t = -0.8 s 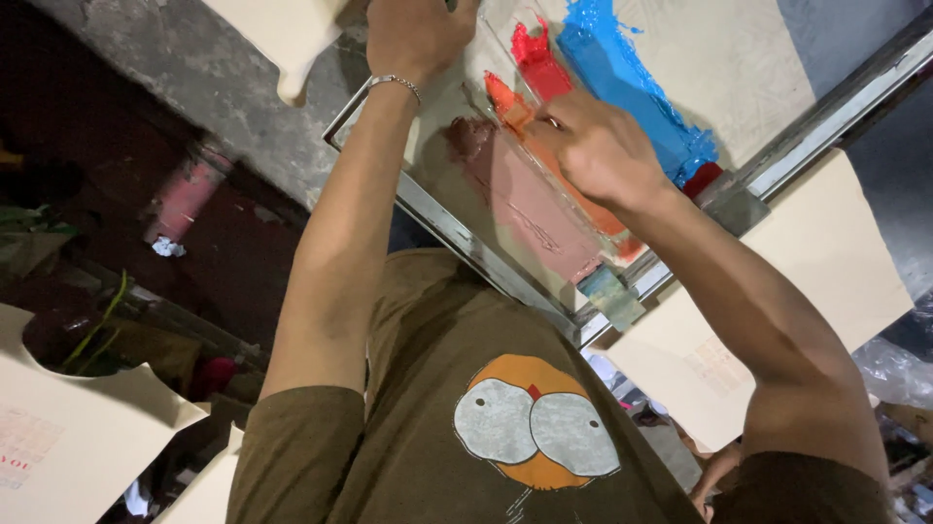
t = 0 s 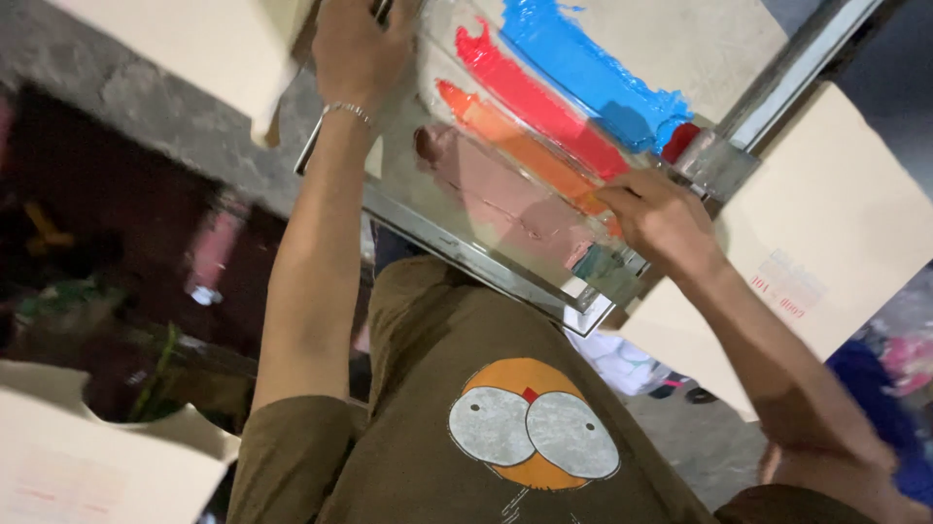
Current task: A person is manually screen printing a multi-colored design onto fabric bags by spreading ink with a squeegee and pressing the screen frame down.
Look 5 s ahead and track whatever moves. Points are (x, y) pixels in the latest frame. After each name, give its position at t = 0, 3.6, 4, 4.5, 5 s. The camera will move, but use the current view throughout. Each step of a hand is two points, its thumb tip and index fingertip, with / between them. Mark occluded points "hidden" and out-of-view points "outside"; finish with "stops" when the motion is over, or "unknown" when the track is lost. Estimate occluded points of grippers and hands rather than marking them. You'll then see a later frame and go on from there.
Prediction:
metal screen printing frame: (598, 65) (602, 69) (613, 60) (615, 46) (634, 44)
small yellow squeegee: (612, 196) hidden hidden (645, 229) (645, 229)
teal-bladed squeegee: (608, 274) (557, 236) (592, 243) (605, 270) (627, 283)
left hand: outside outside/(391, 7) outside (389, 8)/outside (398, 24)/outside
right hand: (635, 189)/(594, 195) (591, 233)/(558, 231) (590, 250)/(595, 237) (613, 277)/(613, 276) (625, 280)/(645, 276)

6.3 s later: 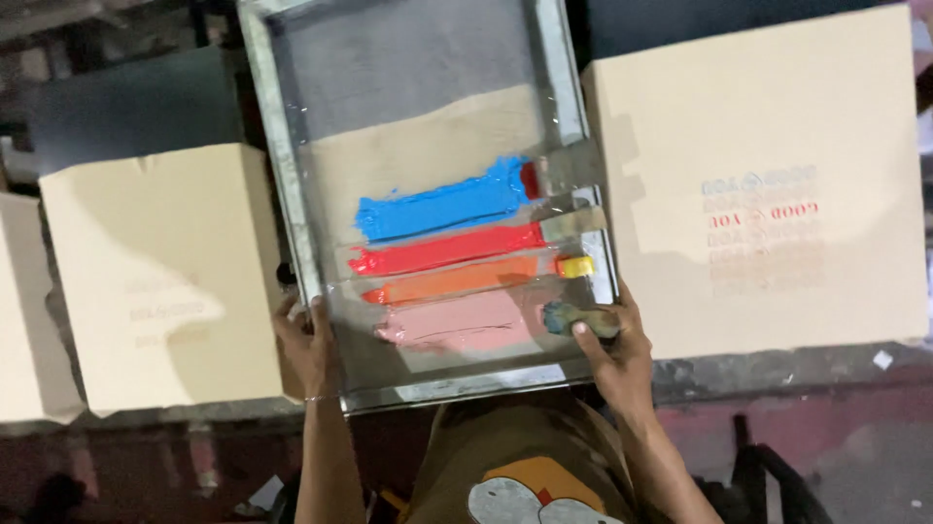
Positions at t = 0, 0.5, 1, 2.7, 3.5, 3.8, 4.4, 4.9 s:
metal screen printing frame: (434, 196) (438, 194) (437, 196) (547, 174) (543, 174) (537, 176) (536, 176) (510, 187)
teal-bladed squeegee: (579, 319) (570, 336) (562, 344) (603, 307) (601, 306) (596, 309) (596, 306) (587, 305)
right hand: (580, 325)/(588, 308) (568, 347)/(572, 334) (560, 353)/(562, 338) (613, 312)/(597, 313) (612, 309)/(593, 309) (608, 311)/(588, 310) (603, 309)/(590, 299) (586, 313)/(589, 289)

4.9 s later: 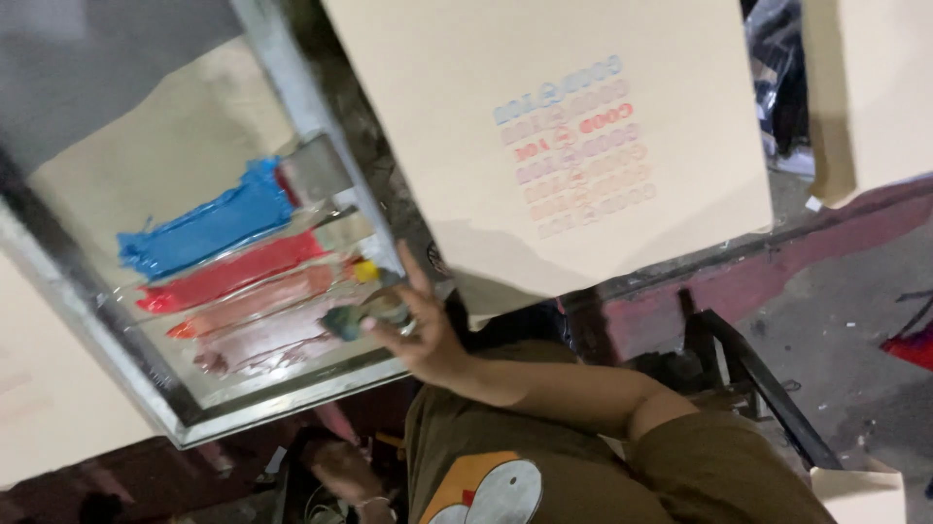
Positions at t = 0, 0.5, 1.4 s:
metal screen printing frame: (197, 215) (158, 244) (169, 256)
teal-bladed squeegee: (364, 316) (370, 320) (187, 413)
left hand: (333, 451)/(334, 458) (116, 395)/(106, 387) (96, 350)/(138, 363)
right hand: (363, 327)/(365, 295) (365, 328)/(384, 265) (189, 405)/(179, 413)

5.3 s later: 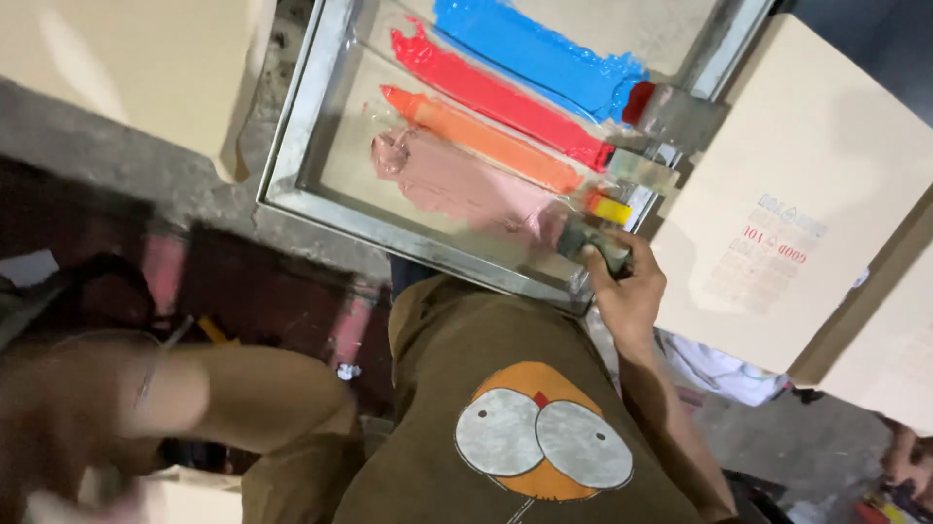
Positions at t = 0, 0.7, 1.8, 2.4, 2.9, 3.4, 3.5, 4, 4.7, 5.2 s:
small yellow squeegee: (611, 210) (608, 208) (595, 192) (415, 113) (511, 159) (427, 119) (425, 113) (556, 174) (483, 150) (504, 147)
right hand: (592, 249)/(607, 238) (614, 217)/(621, 202) (594, 193)/(588, 191) (434, 111)/(421, 122) (546, 155)/(522, 169) (469, 105)/(446, 130) (465, 100)/(442, 123) (592, 164)/(559, 179) (518, 140)/(497, 155) (524, 133)/(511, 157)

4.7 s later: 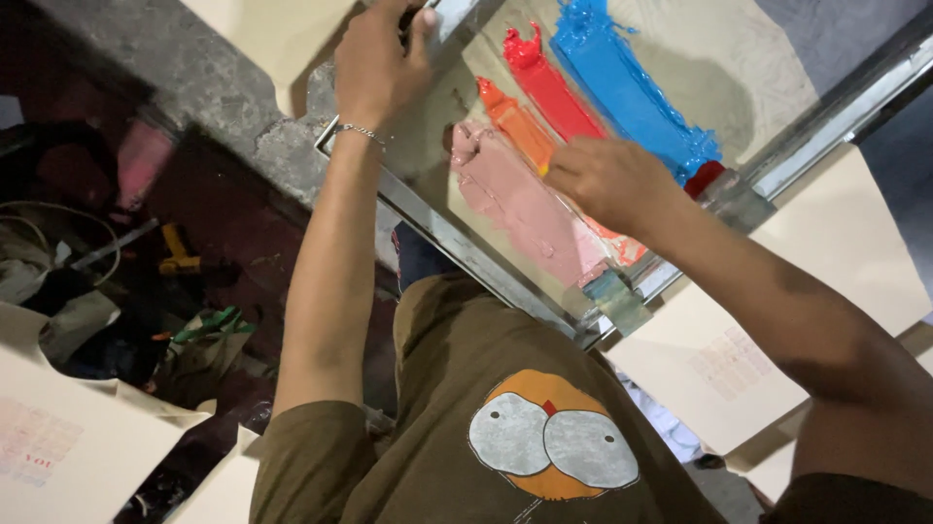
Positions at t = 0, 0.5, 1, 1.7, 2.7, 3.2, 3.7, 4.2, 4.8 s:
small yellow squeegee: (548, 170) (575, 178) (554, 149) (646, 243) (640, 264) stops
narrow pale green squeegee: hidden hidden hidden hidden (689, 235) (599, 119) (570, 106) (650, 195) (569, 115)
left hand: (424, 12)/(426, 10) (431, 6)/(424, 21) (420, 21)/(411, 18) (443, 16)/(431, 10) (428, 1)/(426, 16) (430, 7)/(425, 8) (431, 7)/(429, 14) (429, 7)/(429, 17) (424, 16)/(427, 9)
right hand: (585, 173)/(561, 181) (600, 172)/(580, 190) (605, 153)/(567, 162) (653, 245)/(648, 231) (683, 233)/(710, 237) (604, 125)/(596, 107) (620, 108)/(576, 119) (685, 200)/(649, 193) (614, 120)/(573, 124)

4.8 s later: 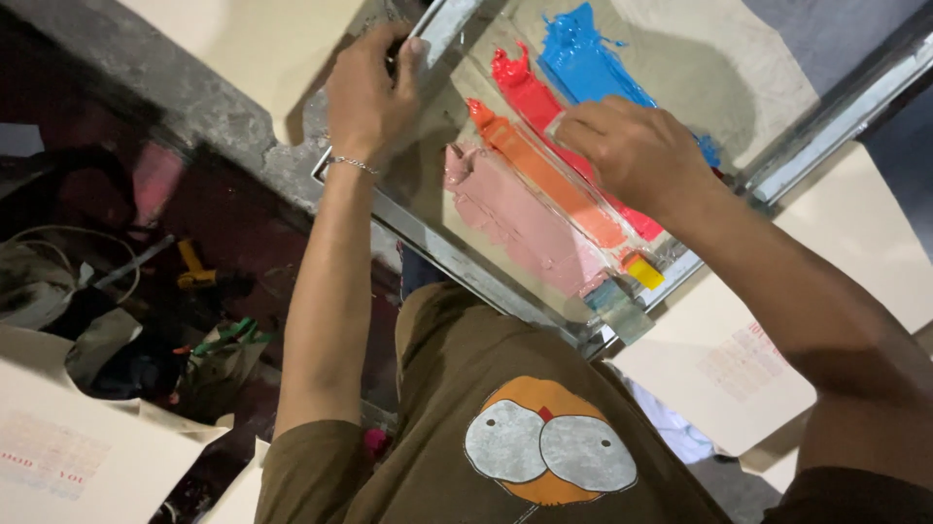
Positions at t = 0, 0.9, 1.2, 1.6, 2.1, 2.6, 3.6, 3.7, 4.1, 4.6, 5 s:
narrow pale green squeegee: (563, 131) (695, 238) (687, 245) stops
wide gray squeegee with red blade: (735, 202) (735, 202) (735, 202) (738, 193) (599, 76) (633, 116) (589, 64) (588, 72) (600, 82) (640, 126) (664, 151)
left hand: (414, 42)/(417, 34) (417, 34)/(414, 30) (417, 34)/(422, 32) (417, 28)/(413, 30) (413, 38)/(412, 32) (424, 26)/(419, 33) (415, 41)/(414, 35) (416, 41)/(415, 35) (420, 38)/(417, 35) (423, 33)/(421, 39) (430, 33)/(422, 36)
right hand: (609, 133)/(567, 138) (682, 242)/(703, 229) (689, 245)/(714, 250) (742, 186)/(780, 198) (626, 79)/(592, 63) (665, 103)/(618, 120) (611, 54)/(590, 63) (618, 57)/(588, 69) (629, 84)/(604, 96) (660, 121)/(638, 142) (697, 144)/(665, 168)

